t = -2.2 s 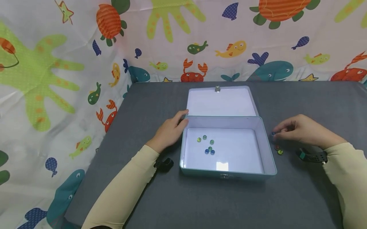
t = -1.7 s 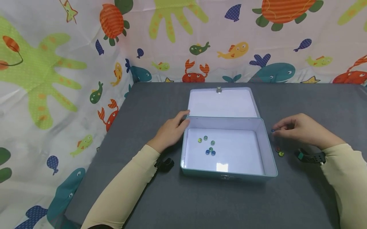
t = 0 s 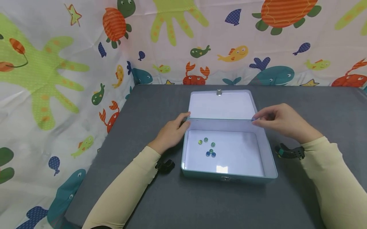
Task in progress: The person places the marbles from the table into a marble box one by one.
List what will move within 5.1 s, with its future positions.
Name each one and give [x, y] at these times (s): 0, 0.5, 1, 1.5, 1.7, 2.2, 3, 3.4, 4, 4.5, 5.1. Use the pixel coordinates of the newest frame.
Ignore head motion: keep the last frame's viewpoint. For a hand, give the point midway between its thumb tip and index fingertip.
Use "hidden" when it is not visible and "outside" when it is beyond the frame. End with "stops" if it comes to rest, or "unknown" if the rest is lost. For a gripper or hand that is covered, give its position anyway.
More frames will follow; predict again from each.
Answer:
blue glass marble: [253, 120] [249, 119] [243, 119] [232, 119] [228, 119] [221, 121] [221, 131] [222, 136] [225, 139] stops
right hand: [254, 123] [250, 123] [244, 122] [233, 123] [229, 122] [223, 125] [223, 134] [223, 139] [226, 141] stops

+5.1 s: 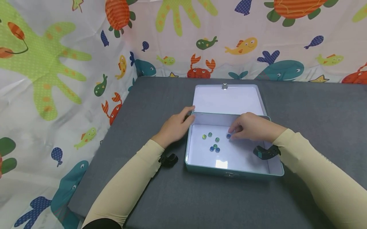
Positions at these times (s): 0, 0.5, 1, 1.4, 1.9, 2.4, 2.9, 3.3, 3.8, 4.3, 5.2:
right hand: [231, 137] [231, 136] [230, 134] [231, 130] [233, 128] [247, 124] [257, 125] [265, 127] [275, 125] [276, 135] [277, 144]

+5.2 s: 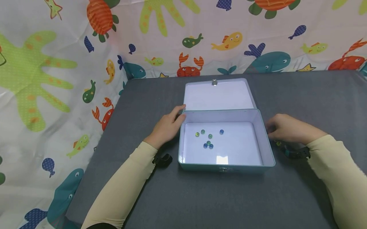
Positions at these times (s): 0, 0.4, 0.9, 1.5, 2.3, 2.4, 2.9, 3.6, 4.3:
pale yellow-green glass marble: hidden hidden hidden [270, 125] [262, 118] [260, 118] [248, 117] [233, 117] [218, 117]
right hand: [267, 136] [266, 136] [266, 134] [272, 126] [264, 121] [261, 121] [250, 120] [235, 120] [219, 119]

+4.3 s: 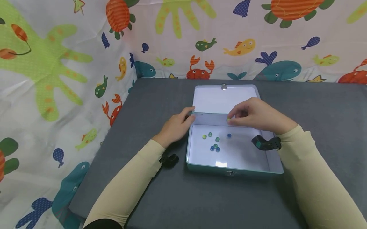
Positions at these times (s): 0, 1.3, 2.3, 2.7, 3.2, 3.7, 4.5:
pale yellow-green glass marble: [229, 120] [221, 133] [220, 136] [223, 139] stops
right hand: [230, 123] [223, 134] [222, 138] [221, 135] [223, 134] [225, 131] [233, 126]

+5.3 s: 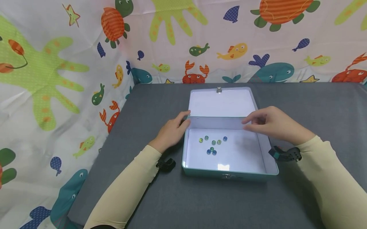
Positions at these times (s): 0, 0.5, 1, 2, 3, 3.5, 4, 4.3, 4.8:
clear reddish glass marble: hidden hidden hidden hidden [274, 146] [274, 144] [273, 139] [275, 134] [272, 128]
right hand: [244, 127] [255, 130] [267, 129] [271, 142] [273, 145] [273, 145] [273, 140] [275, 135] [272, 130]

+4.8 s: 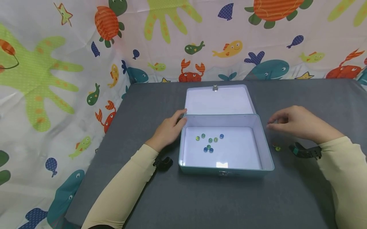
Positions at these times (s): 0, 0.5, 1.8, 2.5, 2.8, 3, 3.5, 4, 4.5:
clear reddish glass marble: [268, 125] [262, 117] [240, 120] [226, 122] [220, 123] [216, 123] [212, 130] [213, 136] [211, 141]
right hand: [268, 127] [263, 119] [240, 123] [227, 125] [220, 126] [216, 126] [213, 133] [215, 138] [214, 141]

